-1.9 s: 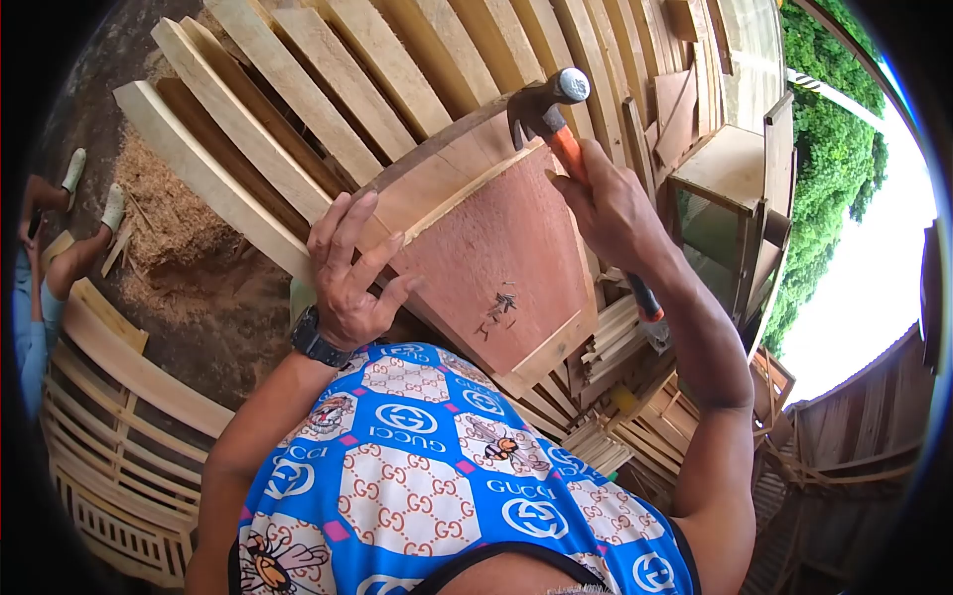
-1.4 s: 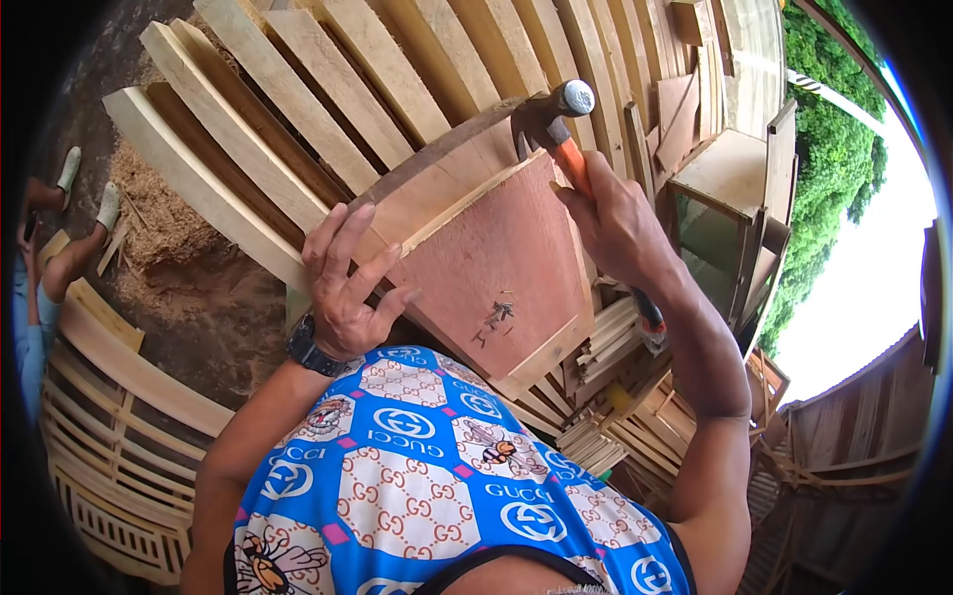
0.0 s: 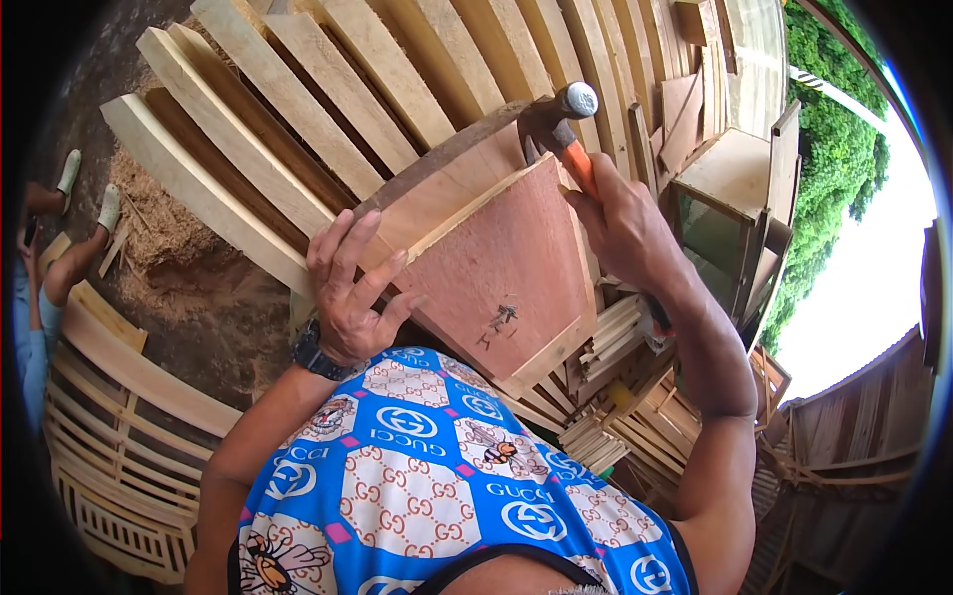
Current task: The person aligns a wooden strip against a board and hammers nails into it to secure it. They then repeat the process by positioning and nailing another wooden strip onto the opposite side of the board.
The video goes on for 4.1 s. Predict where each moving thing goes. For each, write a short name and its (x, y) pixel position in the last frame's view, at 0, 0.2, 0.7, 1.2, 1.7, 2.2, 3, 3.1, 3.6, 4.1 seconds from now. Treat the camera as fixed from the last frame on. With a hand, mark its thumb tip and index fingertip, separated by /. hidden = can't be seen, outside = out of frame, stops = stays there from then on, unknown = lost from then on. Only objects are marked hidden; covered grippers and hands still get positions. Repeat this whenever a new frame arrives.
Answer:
claw hammer with orange handle: (579, 168) (579, 167) (567, 181) (456, 238) (458, 231) (456, 230) (462, 234) (462, 235) (469, 242) (579, 164)
long thin wooden strip: (472, 207) (472, 206) (463, 208) (476, 187) (477, 179) (479, 179) (484, 175) (484, 177) (486, 182) (474, 195)
left hand: (417, 295)/(402, 254) (415, 292)/(401, 254) (418, 288)/(399, 254) (423, 278)/(391, 249) (419, 270)/(392, 243) (419, 270)/(392, 237) (417, 268)/(393, 241) (416, 269)/(392, 243) (416, 272)/(397, 251) (403, 266)/(394, 247)
right hand: (571, 192)/(593, 187) (570, 191)/(592, 184) (553, 202)/(568, 189) (455, 272)/(459, 232) (458, 261)/(464, 230) (461, 261)/(470, 240) (460, 265)/(469, 236) (460, 266)/(469, 237) (465, 272)/(473, 240) (565, 181)/(583, 177)

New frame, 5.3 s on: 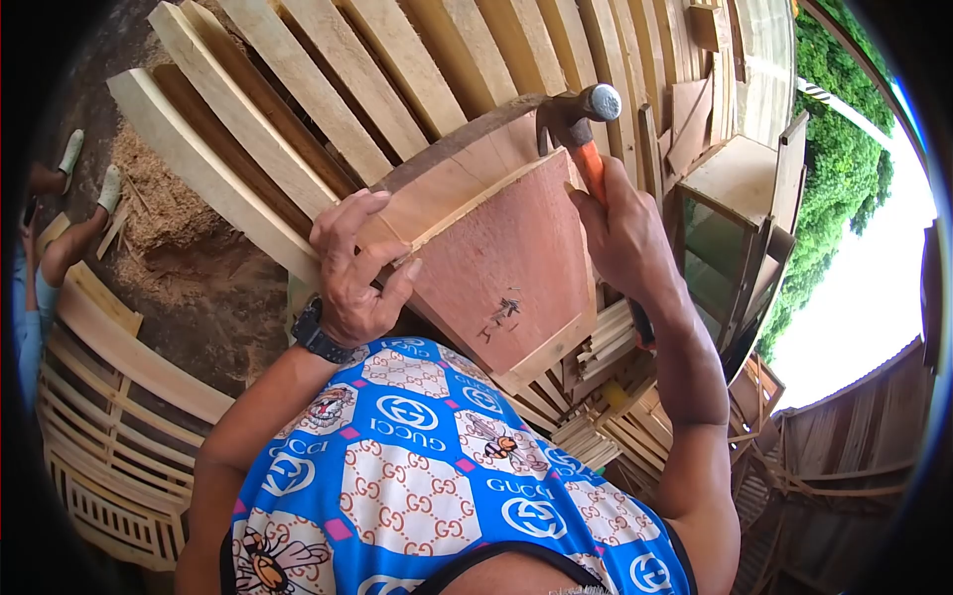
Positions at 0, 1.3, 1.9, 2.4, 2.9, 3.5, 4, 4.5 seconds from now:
claw hammer with orange handle: (591, 173) (602, 180) (612, 197) (569, 224) (598, 291) (548, 325) (592, 264) (576, 251)
long thin wooden strip: (484, 195) (493, 210) (475, 205) (472, 182) (433, 104) (433, 104) (433, 104) hidden
small metal nail: hidden hidden hidden hidden hidden (478, 219) (423, 133) (493, 94)
left hand: (405, 263)/(400, 250) (403, 274)/(402, 259) (415, 261)/(408, 243) (415, 248)/(407, 235) (491, 217)/(489, 207) (476, 218)/(474, 221) (420, 138)/(424, 123) (498, 93)/(501, 49)
right hand: (577, 190)/(600, 189) (589, 204)/(600, 184) (594, 205)/(609, 197) (552, 243)/(557, 215) (579, 296)/(579, 270) (532, 325)/(534, 304) (557, 305)/(545, 265) (542, 281)/(539, 265)

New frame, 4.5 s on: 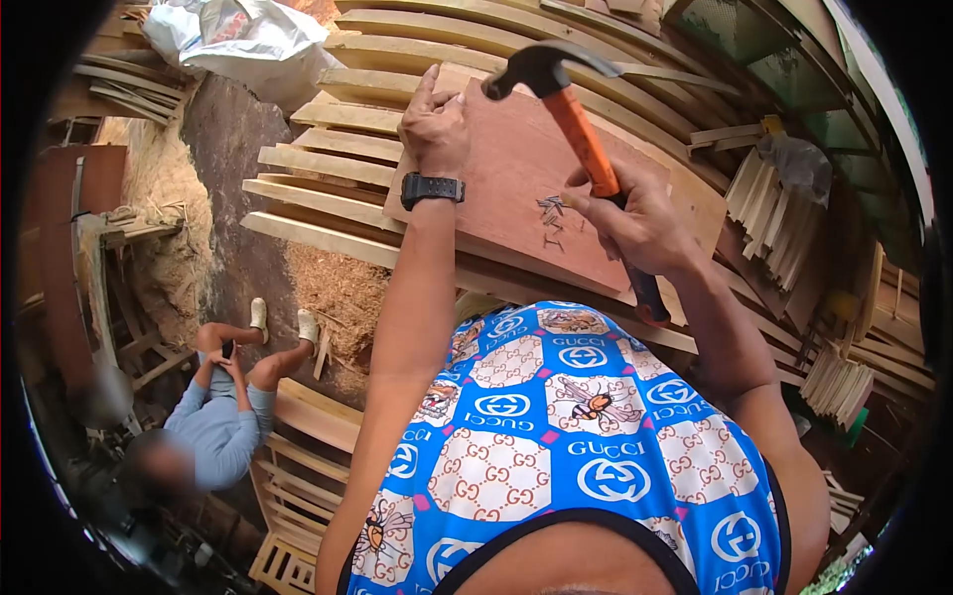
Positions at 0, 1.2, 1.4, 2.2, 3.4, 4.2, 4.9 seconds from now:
claw hammer with orange handle: (588, 152) (572, 135) (572, 140) (574, 132) (587, 137) (578, 142) (605, 154)
long thin wooden strip: hidden (477, 99) (474, 100) (478, 100) (404, 148) stops
small metal nail: (463, 98) (480, 113) (483, 115) (495, 121) hidden hidden hidden
small metal nail: hidden hidden hidden hidden hidden (466, 202) (510, 212)
left hand: (462, 95)/(434, 70) (479, 125)/(464, 118) (477, 124)/(469, 127) (492, 135)/(481, 138) (508, 183)/(508, 180) (463, 202)/(465, 201) (504, 216)/(500, 214)
right hand: (569, 201)/(572, 190) (572, 175)/(569, 107) (580, 187)/(570, 117) (579, 186)/(570, 101) (590, 168)/(583, 116) (580, 172)/(573, 116) (603, 195)/(603, 132)

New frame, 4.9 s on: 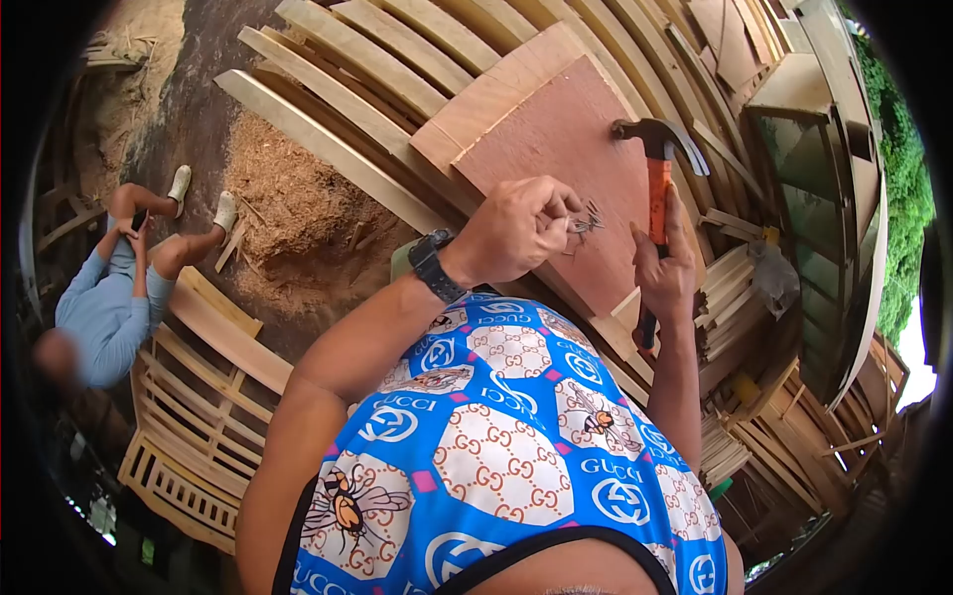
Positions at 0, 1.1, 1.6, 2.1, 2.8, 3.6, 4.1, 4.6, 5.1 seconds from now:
claw hammer with orange handle: (658, 204) (610, 182) (567, 181) (544, 168) (560, 184) (539, 132) (648, 181) (621, 195) (605, 186)
small metal nail: (573, 217) (479, 127) (468, 110) (474, 113) (460, 115) hidden hidden hidden hidden
small metal nail: hidden hidden hidden hidden hidden hidden (534, 146) (500, 121) (465, 45)
left hand: (564, 217)/(562, 213) (475, 129)/(467, 126) (464, 111)/(459, 106) (469, 107)/(467, 105) (457, 123)/(450, 102) (436, 101)/(431, 88) (534, 141)/(523, 138) (506, 122)/(500, 118) (466, 44)/(462, 42)
right hand: (637, 234)/(667, 186) (593, 261)/(602, 232) (564, 253)/(588, 182) (552, 242)/(561, 181) (557, 235)/(577, 188) (545, 178)/(553, 128) (626, 221)/(660, 182) (600, 240)/(632, 195) (589, 238)/(620, 186)

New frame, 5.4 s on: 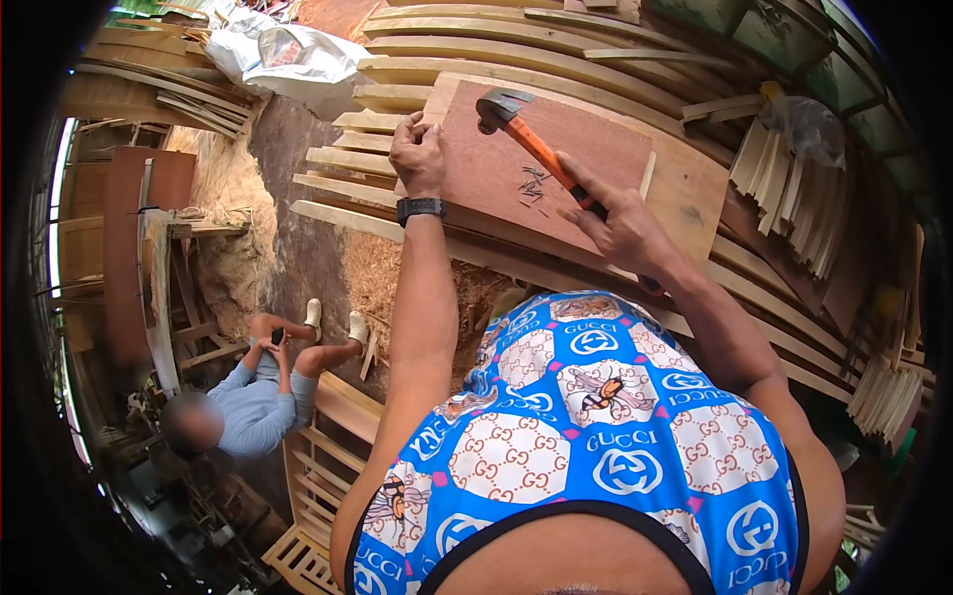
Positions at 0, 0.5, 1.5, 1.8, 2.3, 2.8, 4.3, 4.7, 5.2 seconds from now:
claw hammer with orange handle: (546, 158) (527, 145) (502, 135) (502, 131) (526, 140) (678, 188) (633, 186) (632, 182) (606, 155)
small metal nail: hidden hidden hidden hidden hidden (538, 207) (533, 112) (544, 117) (546, 121)
left hand: (433, 125)/(420, 114) (447, 129)/(430, 111) (430, 140)/(400, 119) (432, 140)/(404, 119) (446, 138)/(420, 115) (538, 212)/(530, 211) (534, 111)/(529, 109) (543, 118)/(538, 118) (542, 120)/(540, 120)
right hand: (571, 215)/(561, 152) (540, 190)/(531, 131) (519, 180)/(505, 132) (525, 183)/(508, 131) (548, 182)/(531, 133) (669, 231)/(688, 180) (628, 243)/(646, 185) (625, 235)/(644, 174) (612, 211)/(618, 149)

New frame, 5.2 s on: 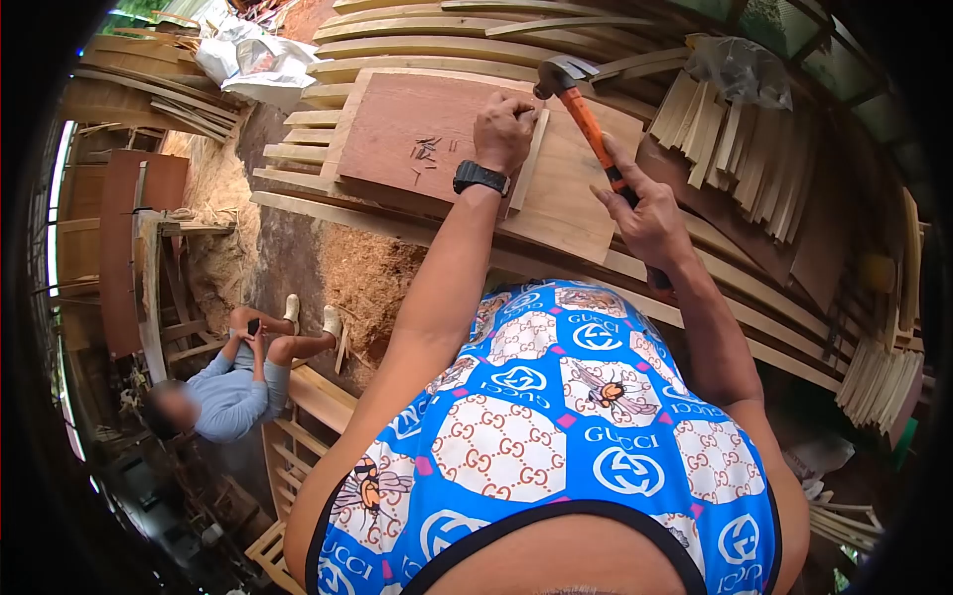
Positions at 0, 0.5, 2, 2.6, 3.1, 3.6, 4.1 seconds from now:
claw hammer with orange handle: (594, 140) (589, 135) (625, 193) (608, 190) (622, 226) (565, 272) (552, 281)
short thin wooden strip: (530, 159) (530, 159) (544, 168) (548, 170) (542, 168) stops
left hand: (530, 110)/(529, 110) (528, 111)/(527, 112) (561, 132)/(540, 90) (566, 139)/(551, 91) (560, 138)/(547, 93) stops
right hand: (601, 195)/(606, 134) (597, 191)/(599, 128) (608, 219)/(636, 186) (585, 212)/(618, 183) (601, 252)/(628, 213) (537, 298)/(577, 262) (518, 305)/(560, 269)

